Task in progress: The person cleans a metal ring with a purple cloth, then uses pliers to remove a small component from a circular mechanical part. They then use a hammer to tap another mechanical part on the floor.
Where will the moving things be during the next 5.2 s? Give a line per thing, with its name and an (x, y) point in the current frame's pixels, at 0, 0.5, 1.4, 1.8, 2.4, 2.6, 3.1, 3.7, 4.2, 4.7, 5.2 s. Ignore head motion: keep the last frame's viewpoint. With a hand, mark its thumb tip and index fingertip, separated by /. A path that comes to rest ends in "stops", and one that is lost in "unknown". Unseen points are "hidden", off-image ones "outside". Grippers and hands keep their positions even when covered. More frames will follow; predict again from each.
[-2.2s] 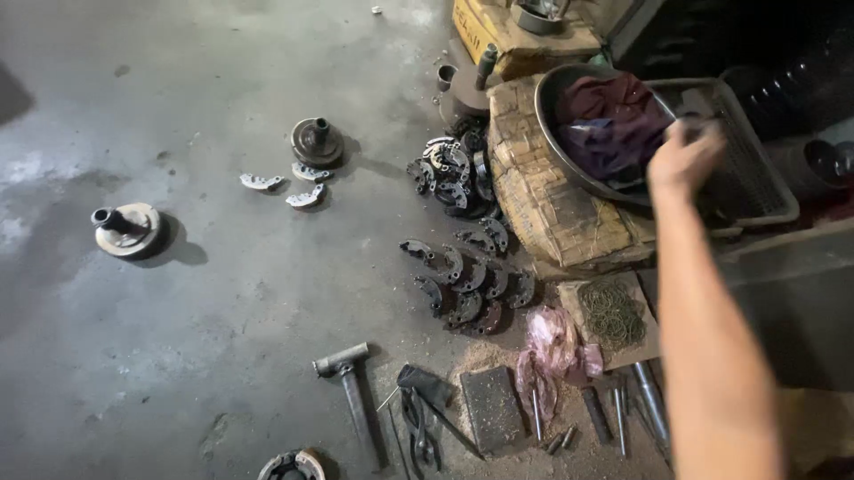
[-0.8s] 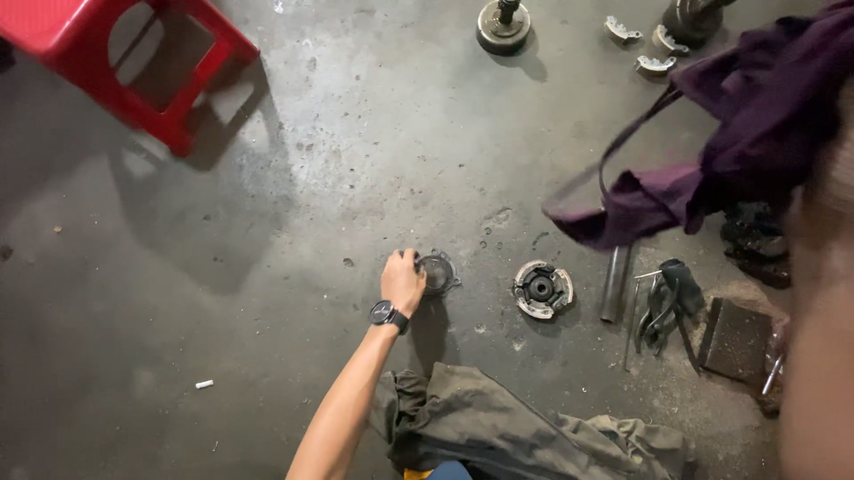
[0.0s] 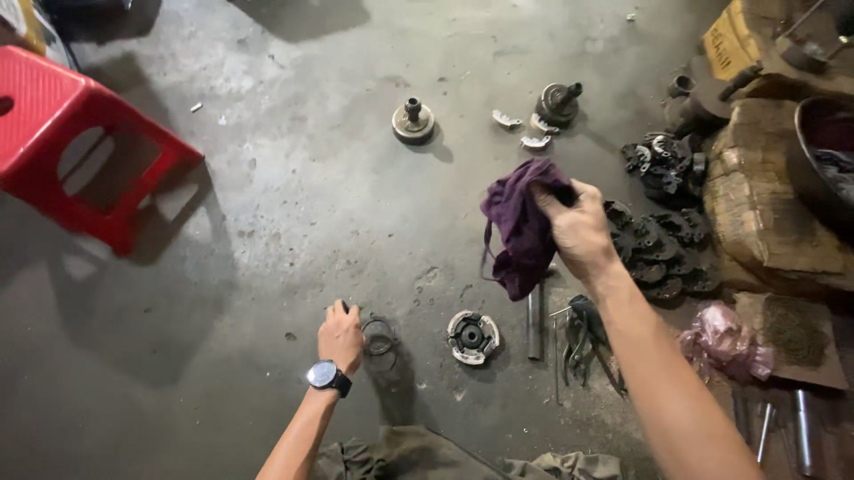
purple cloth: (523, 224) (502, 211) (520, 229) (514, 231) (554, 195) (572, 185) (532, 230) (536, 226) (524, 213) (520, 219) (527, 223)
metal ring with three lugs: (375, 336) (412, 299) (498, 216) (489, 208) (591, 155) (575, 154) (514, 219) (507, 199) (509, 193) (516, 199) (506, 225)
left hand: (354, 322)/(354, 306) (485, 188)/(487, 173) (496, 204)/(497, 199) (480, 196)/(483, 193) (454, 193)/(450, 181) (443, 180)/(446, 199) (509, 215)/(505, 206) (490, 194)/(492, 194) (493, 190)/(496, 190) (502, 201)/(496, 193) (505, 213)/(506, 207)
right hand: (533, 188)/(525, 185) (505, 188)/(501, 179) (532, 210)/(528, 200) (522, 211)/(516, 201) (617, 167)/(618, 152) (607, 166)/(607, 150) (543, 214)/(533, 197) (549, 186)/(544, 180) (534, 176)/(533, 169) (541, 179)/(535, 172) (526, 203)/(524, 192)

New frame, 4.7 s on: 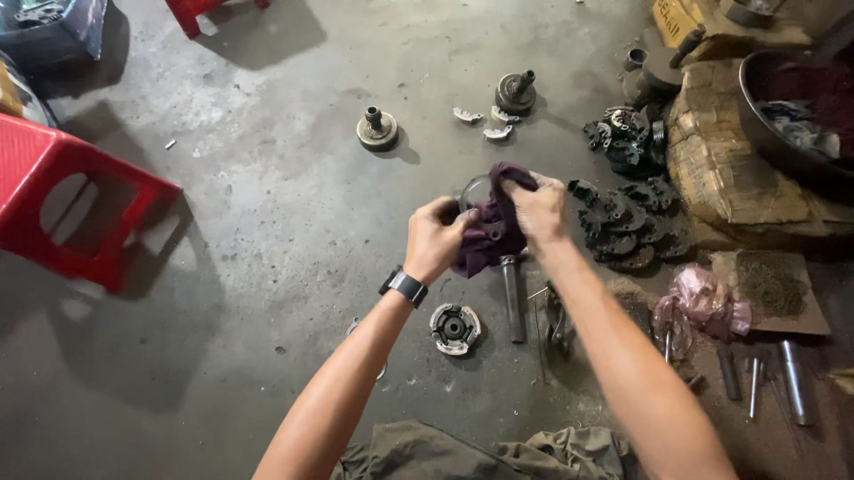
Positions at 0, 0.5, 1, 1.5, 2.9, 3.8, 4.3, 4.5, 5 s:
purple cloth: (495, 221) (501, 224) (510, 201) (486, 216) (500, 210) (504, 229) (485, 227) (486, 222) (498, 221)
metal ring with three lugs: (484, 201) (478, 227) (461, 176) (460, 187) (477, 212) (477, 211) (479, 197) (463, 188) (490, 222)
left hand: (470, 205)/(465, 198) (474, 216)/(475, 210) (442, 182)/(451, 184) (443, 188)/(450, 187) (465, 189)/(467, 181) (462, 198)/(464, 199) (459, 189)/(461, 189) (444, 180)/(449, 178) (467, 196)/(466, 185)
right hand: (505, 180)/(499, 174) (493, 204)/(490, 194) (529, 167)/(521, 165) (493, 191)/(484, 177) (495, 185)/(491, 175) (496, 187)/(491, 185) (499, 176)/(493, 179) (491, 188)/(479, 192) (498, 188)/(492, 179)

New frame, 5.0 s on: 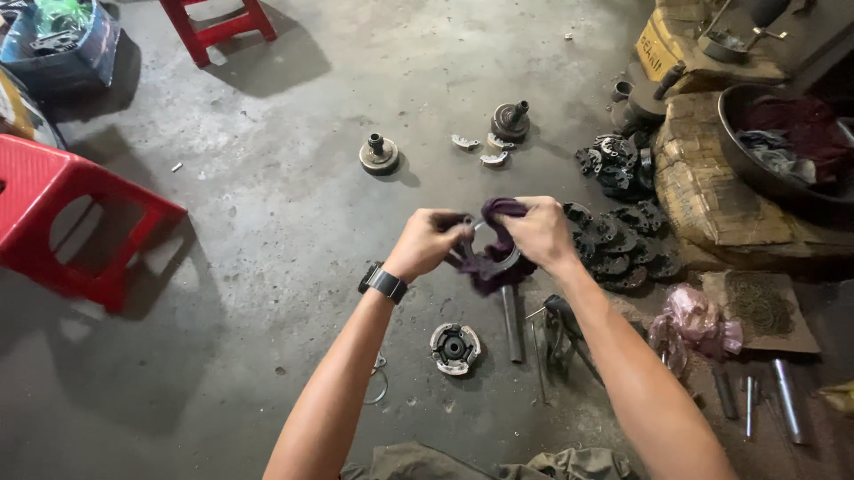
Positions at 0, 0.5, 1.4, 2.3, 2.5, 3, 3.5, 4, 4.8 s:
purple cloth: (499, 247) (487, 252) (497, 258) (528, 215) (517, 217) (491, 257) (473, 277) (466, 278) (486, 239)
metal ring with three lugs: (491, 247) (467, 234) (493, 237) (367, 310) stops
thin plain metal ring: hidden hidden hidden (364, 376) (365, 374) (391, 354) (457, 268) (447, 242) (462, 244)
left hand: (469, 223)/(469, 212) (452, 222)/(453, 220) (472, 238)/(476, 233) (342, 333)/(339, 328) (353, 372)/(342, 368) (372, 347)/(369, 342) (439, 261)/(448, 255) (430, 244)/(434, 243) (444, 240)/(445, 237)
right hand: (498, 215)/(493, 207) (493, 226)/(483, 216) (507, 213)/(507, 206) (554, 174)/(545, 175) (543, 178)/(537, 185) (506, 231)/(497, 225) (473, 261)/(463, 248) (467, 244)/(458, 244) (492, 239)/(476, 229)

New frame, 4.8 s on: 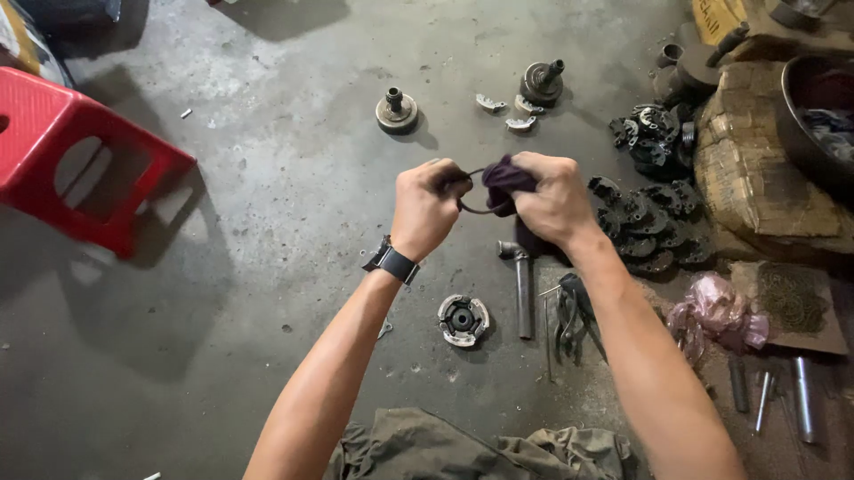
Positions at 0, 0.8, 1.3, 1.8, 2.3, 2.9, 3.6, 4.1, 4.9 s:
purple cloth: (508, 187) (500, 203) (475, 215) (533, 186) (533, 195) (521, 197) (476, 243) (491, 217) (493, 206)
thin plain metal ring: (482, 191) (474, 208) (465, 160) (377, 231) (387, 258) stops
metal ring with three lugs: (382, 327) (382, 327) (382, 327) (382, 327) (380, 318) (402, 268) (479, 240) (481, 153) (484, 145)
left hand: (464, 186)/(465, 182) (460, 199)/(469, 192) (444, 165)/(445, 166) (371, 232)/(368, 227) (368, 303)/(360, 296) (388, 268)/(391, 268) (442, 231)/(447, 224) (423, 226)/(422, 210) (433, 233)/(431, 228)
right hand: (515, 187)/(498, 175) (505, 197)/(497, 185) (491, 179)/(480, 171) (545, 154)/(544, 145) (566, 144)/(562, 144) (532, 172)/(521, 158) (467, 226)/(456, 217) (506, 166)/(496, 162) (515, 156)/(504, 151)

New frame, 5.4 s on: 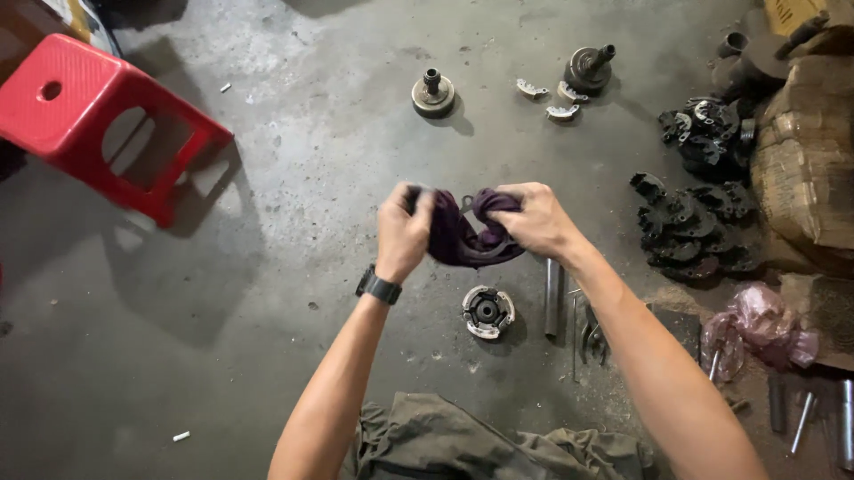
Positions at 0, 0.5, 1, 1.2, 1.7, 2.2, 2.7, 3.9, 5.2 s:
purple cloth: (467, 233) (472, 239) (485, 228) (486, 217) (457, 241) (464, 238) (484, 252) (477, 229) (504, 232)
metal ring with three lugs: (486, 223) (496, 206) (506, 190) (482, 191) (455, 215) (438, 211) (478, 230) (486, 207) (500, 202)
left hand: (435, 196)/(436, 199) (466, 228)/(469, 222) (433, 230)/(452, 232) (443, 224)/(455, 213) (424, 211)/(437, 214) (414, 221)/(416, 216) (466, 238)/(467, 234) (456, 226)/(460, 217) (480, 252)/(484, 251)
right hand: (494, 214)/(486, 201) (482, 216)/(476, 207) (529, 178)/(521, 177) (504, 204)/(496, 195) (476, 226)/(465, 220) (511, 218)/(501, 215) (492, 230)/(486, 224) (501, 212)/(495, 203) (513, 205)/(521, 193)

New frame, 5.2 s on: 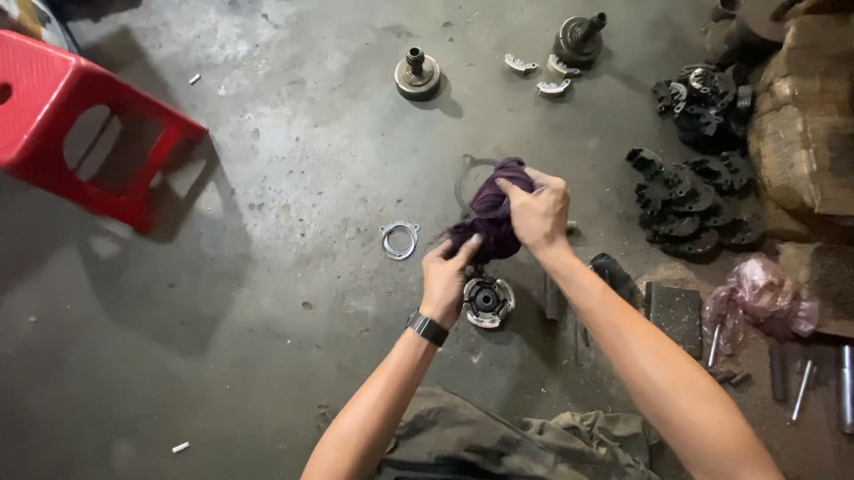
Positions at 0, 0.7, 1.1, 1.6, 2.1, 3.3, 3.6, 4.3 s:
purple cloth: (494, 213) (466, 209) (450, 216) (455, 209) (762, 150) (774, 166) hidden hidden
metal ring with three lugs: (487, 184) (482, 237) (515, 221) (647, 205) (592, 355) (502, 279) (500, 263) (494, 253)
left hand: (470, 235)/(473, 233) (447, 233)/(453, 224) (445, 209)/(450, 216) (446, 206)/(443, 209) (765, 160)/(775, 120) (416, 290)/(409, 287) (379, 257)/(370, 257) (392, 228)/(388, 223)
right hand: (501, 185)/(509, 171) (478, 194)/(470, 173) (499, 211)/(496, 204) (664, 216)/(664, 213) (608, 371)/(602, 366) (517, 288)/(518, 283) (518, 266)/(525, 261) (492, 274)/(496, 269)

